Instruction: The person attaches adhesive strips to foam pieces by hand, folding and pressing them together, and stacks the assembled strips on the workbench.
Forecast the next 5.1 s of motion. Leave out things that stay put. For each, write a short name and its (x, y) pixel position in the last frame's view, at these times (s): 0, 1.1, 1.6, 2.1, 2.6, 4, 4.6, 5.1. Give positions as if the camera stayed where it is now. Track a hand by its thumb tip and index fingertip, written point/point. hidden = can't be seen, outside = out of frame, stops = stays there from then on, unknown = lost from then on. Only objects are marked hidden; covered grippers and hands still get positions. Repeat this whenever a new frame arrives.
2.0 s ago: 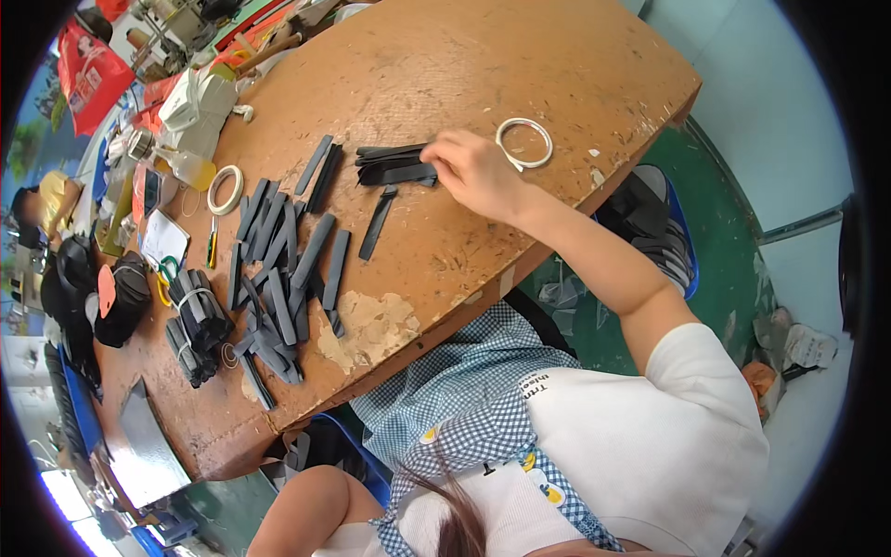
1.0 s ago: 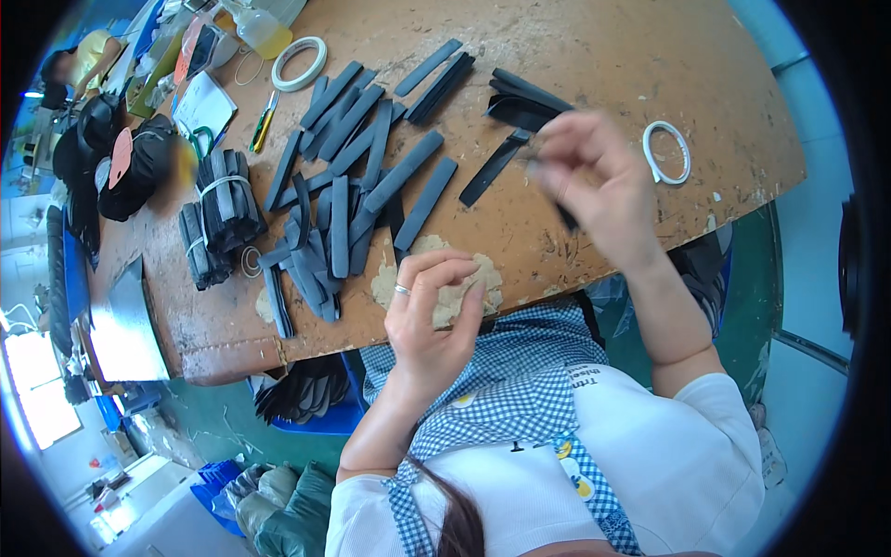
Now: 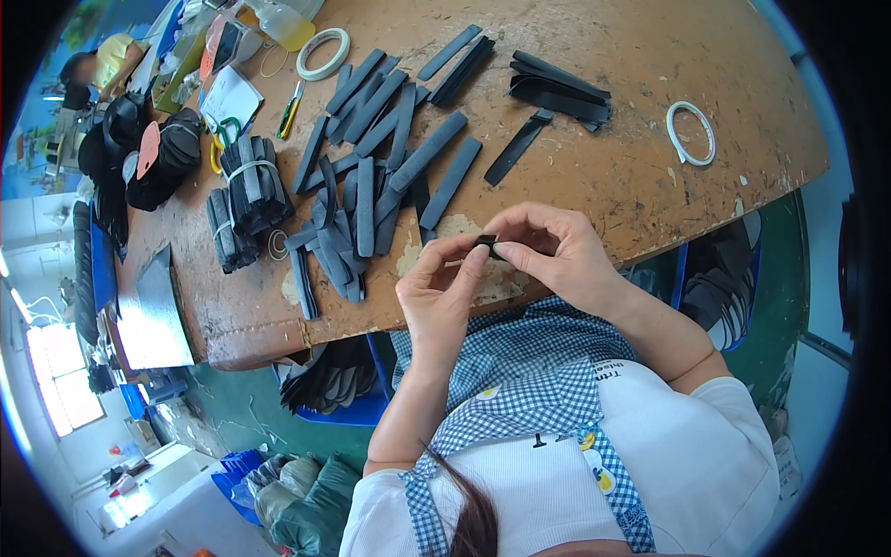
black strip: (490, 246) (501, 234) (500, 234) (499, 238) (510, 236) (496, 258) (492, 258) (503, 243)
left hand: (483, 253)/(475, 237) (471, 235)/(466, 224) (484, 247)/(485, 230) (477, 253)/(488, 239) (477, 253)/(471, 236) (488, 267)/(473, 237) (472, 257)/(468, 251) (464, 261)/(443, 224)
right hand: (503, 253)/(491, 240) (502, 235)/(495, 227) (519, 228)/(514, 213) (511, 236)/(512, 223) (504, 244)/(504, 226) (506, 254)/(500, 242) (512, 254)/(508, 245) (503, 256)/(496, 249)

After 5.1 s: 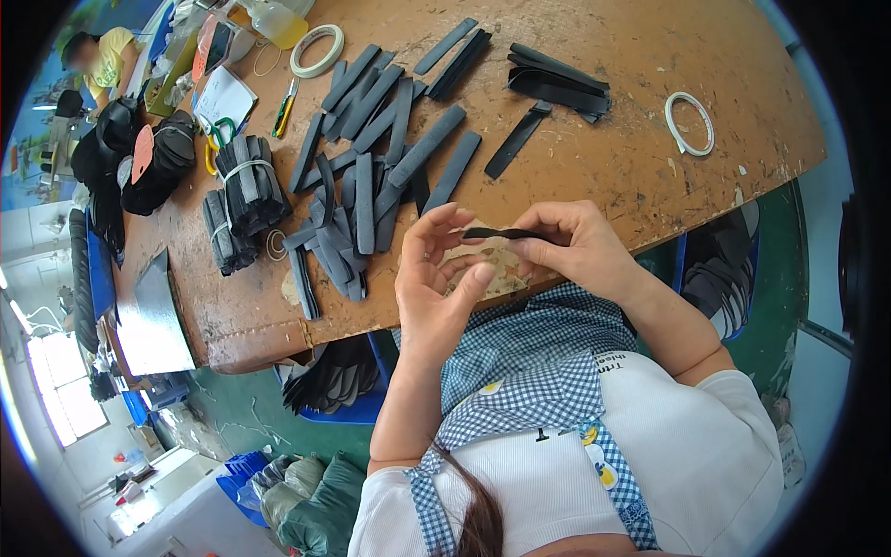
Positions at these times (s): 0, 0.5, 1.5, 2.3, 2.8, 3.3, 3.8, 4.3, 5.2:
black strip: (515, 235) (508, 256) (496, 247) (505, 245) (524, 239) (615, 152) (597, 176) (575, 202) (575, 202)
black strip with tape: (517, 141) (517, 141) (517, 141) (517, 141) (517, 141) (539, 118) (530, 185) (496, 215) (490, 216)
left hand: (477, 254)/(453, 216) (465, 251)/(452, 242) (475, 245)/(474, 234) (483, 240)/(481, 232) (514, 234)/(508, 225) (561, 118)/(548, 100) (560, 183)/(570, 168) (541, 245)/(545, 231) (541, 231)/(548, 220)
right hand: (516, 249)/(508, 242) (503, 250)/(499, 245) (505, 247)/(502, 227) (515, 241)/(507, 234) (534, 238)/(532, 232) (623, 140)/(624, 135) (619, 149)/(600, 141) (565, 237)/(549, 198) (564, 222)/(548, 179)

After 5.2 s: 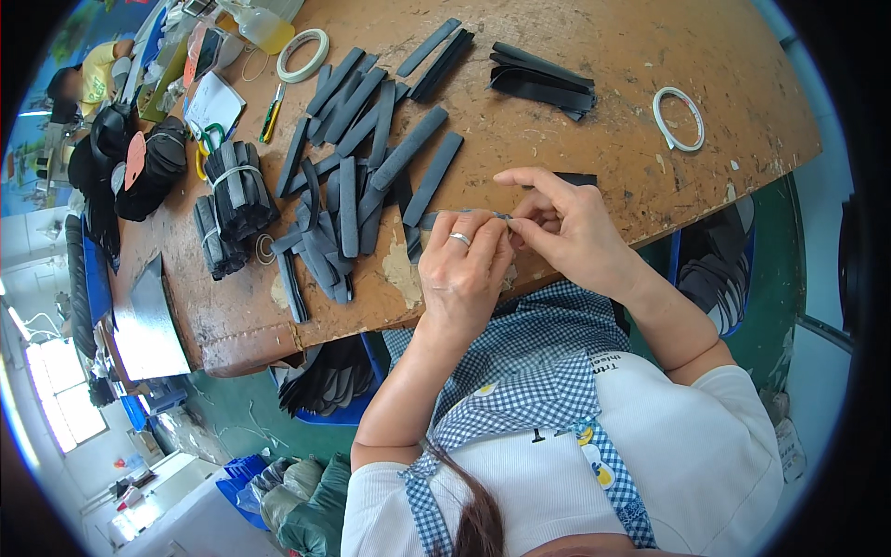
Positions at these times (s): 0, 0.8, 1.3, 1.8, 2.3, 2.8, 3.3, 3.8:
black strip with tape: (466, 217) (460, 237) (450, 240) (449, 292) (466, 286) (474, 304) (472, 289) (470, 288)
left hand: (497, 234)/(502, 222) (484, 256)/(476, 249) (443, 270)/(441, 266) (299, 360)/(286, 326) (462, 302)/(460, 304) (442, 303)/(460, 316) (446, 294)/(459, 315) (429, 291)/(448, 318)
right hand: (520, 224)/(502, 180) (504, 244)/(482, 204) (496, 264)/(474, 216) (472, 291)/(443, 255) (453, 312)/(482, 316) (461, 296)/(485, 330) (484, 266)/(504, 315) (471, 310)/(444, 284)

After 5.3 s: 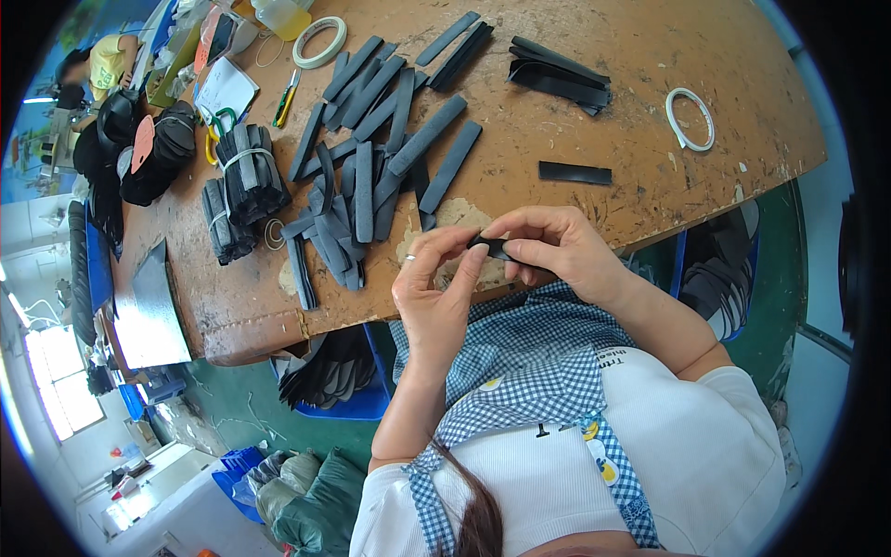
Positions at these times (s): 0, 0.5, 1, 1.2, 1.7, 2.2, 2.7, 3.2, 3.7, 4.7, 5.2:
black strip with tape: (496, 249) (491, 245) (492, 244) (494, 246) (535, 212) (588, 160) (584, 169) stops
gray and black strip: (451, 167) (451, 167) (451, 167) (451, 167) (451, 167) (468, 149) (507, 203) (485, 217) (489, 183) (509, 231) (498, 225)
left hand: (479, 253)/(470, 233) (493, 239)/(488, 224) (502, 229)/(500, 216) (506, 230)/(503, 219) (560, 175)/(552, 169) (521, 117)/(505, 93) (543, 191)/(540, 179) (476, 216)/(464, 205) (494, 208)/(480, 197) (497, 223)/(478, 197) (496, 218)/(492, 202)
right hand: (511, 248)/(490, 237) (524, 242)/(517, 221) (533, 232)/(526, 222) (536, 232)/(531, 227) (597, 183)/(596, 176) (640, 105)/(643, 99) (571, 195)/(573, 183) (505, 213)/(501, 202) (548, 159)/(546, 150) (515, 219)/(496, 204) (522, 220)/(520, 205)

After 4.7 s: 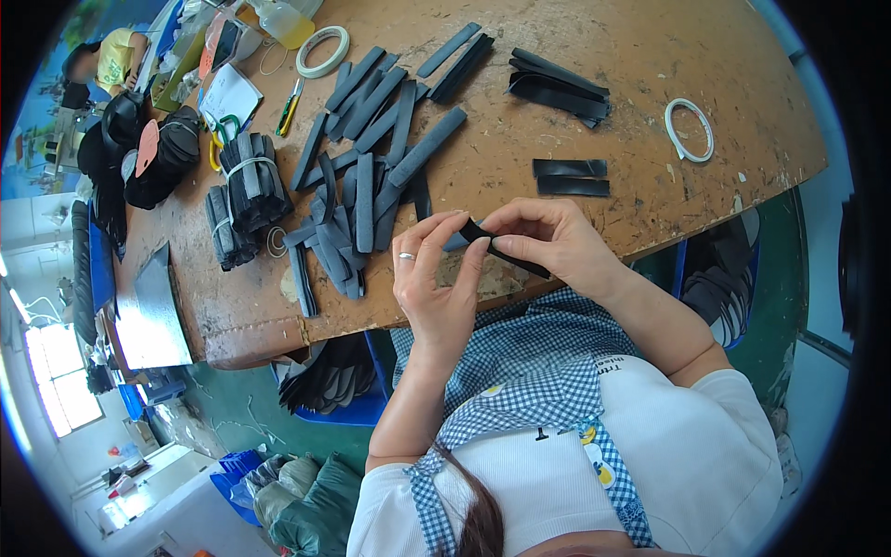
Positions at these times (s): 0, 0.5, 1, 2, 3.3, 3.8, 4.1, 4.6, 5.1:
gray and black strip: (501, 246) (488, 242) (492, 239) (585, 160) stops
gray and black strip: (458, 241) (458, 241) (458, 241) (458, 241) (472, 199) (465, 173) (485, 179) stops
gray and black strip: hidden hidden hidden hidden hidden hidden (498, 114) (494, 221) (497, 243)
left hand: (482, 245)/(464, 220) (481, 240)/(478, 224) (498, 230)/(498, 218) (516, 166)/(510, 155) (489, 237)/(472, 221) (464, 221)/(458, 205) (485, 225)/(474, 186) (493, 242)/(483, 224) (461, 244)/(434, 214)
right hand: (499, 242)/(482, 227) (506, 243)/(504, 228) (530, 236)/(522, 222) (617, 141)/(618, 135) (499, 202)/(505, 197) (486, 183)/(493, 184) (515, 120)/(517, 121) (504, 233)/(498, 230) (510, 242)/(510, 242)

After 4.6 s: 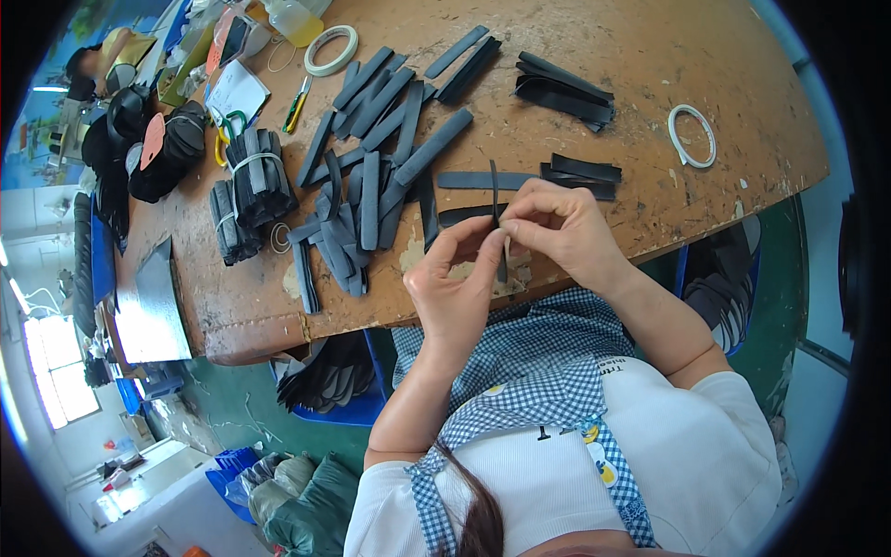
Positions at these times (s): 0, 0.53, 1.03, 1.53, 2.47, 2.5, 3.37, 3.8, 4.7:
gray and black strip: (486, 181) (486, 181) (486, 181) (486, 181) (486, 181) (486, 181) (486, 181) (461, 177) (482, 237)
gray and black strip: (497, 217) (502, 236) (501, 252) (509, 255) (501, 235) (502, 235) (601, 167) (581, 173) (581, 173)
left hand: (496, 237)/(487, 220) (466, 238)/(440, 209) (458, 254)/(444, 249) (482, 251)/(473, 227) (495, 231)/(497, 219) (496, 231)/(498, 219) (507, 181)/(500, 164) (455, 214)/(450, 196) (474, 239)/(472, 224)
right hand: (507, 228)/(501, 225) (513, 237)/(513, 237) (496, 245)/(491, 237) (500, 244)/(489, 231) (524, 234)/(518, 221) (525, 234)/(519, 221) (627, 150)/(631, 145) (482, 175)/(481, 167) (490, 230)/(480, 226)

